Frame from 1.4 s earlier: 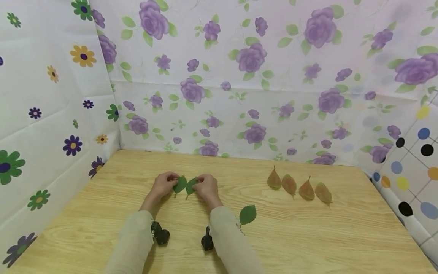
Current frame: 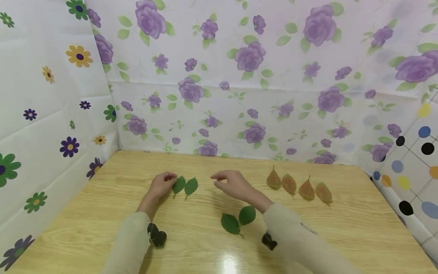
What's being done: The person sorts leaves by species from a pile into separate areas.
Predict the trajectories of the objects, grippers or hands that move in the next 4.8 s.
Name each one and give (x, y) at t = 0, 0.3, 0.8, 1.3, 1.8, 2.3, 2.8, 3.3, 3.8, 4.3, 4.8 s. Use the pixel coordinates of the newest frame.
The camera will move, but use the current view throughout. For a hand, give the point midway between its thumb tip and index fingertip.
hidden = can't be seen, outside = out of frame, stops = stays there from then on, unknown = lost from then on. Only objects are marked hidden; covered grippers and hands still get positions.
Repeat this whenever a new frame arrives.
broad green leaf: (231, 224) (231, 224) (231, 224) (231, 224) (231, 224) (232, 224) (232, 224) (231, 220) (231, 212) (225, 204) (214, 196)
left hand: (175, 177) (175, 177) (174, 175) (188, 176) (223, 205) (231, 220) (230, 220) (228, 213) (225, 203) (221, 192) (212, 184)
right hand: (210, 178) (233, 194) (246, 217) (246, 220) stops

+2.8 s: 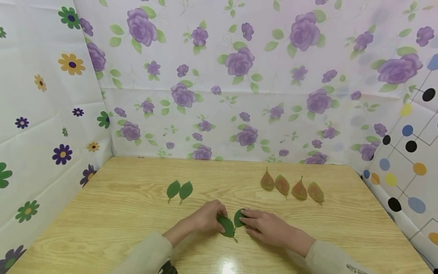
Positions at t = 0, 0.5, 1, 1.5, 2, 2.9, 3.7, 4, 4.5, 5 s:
broad green leaf: (226, 226) (225, 222) (226, 214) (219, 206) (208, 199) (198, 189) stops
dark green leaf: (240, 218) (240, 218) (240, 218) (240, 218) (240, 218) (240, 218) (242, 217) (242, 217) (242, 215) (237, 204)
left hand: (224, 222) (222, 215) (219, 205) (215, 195) (206, 187) (195, 178) (196, 182) stops

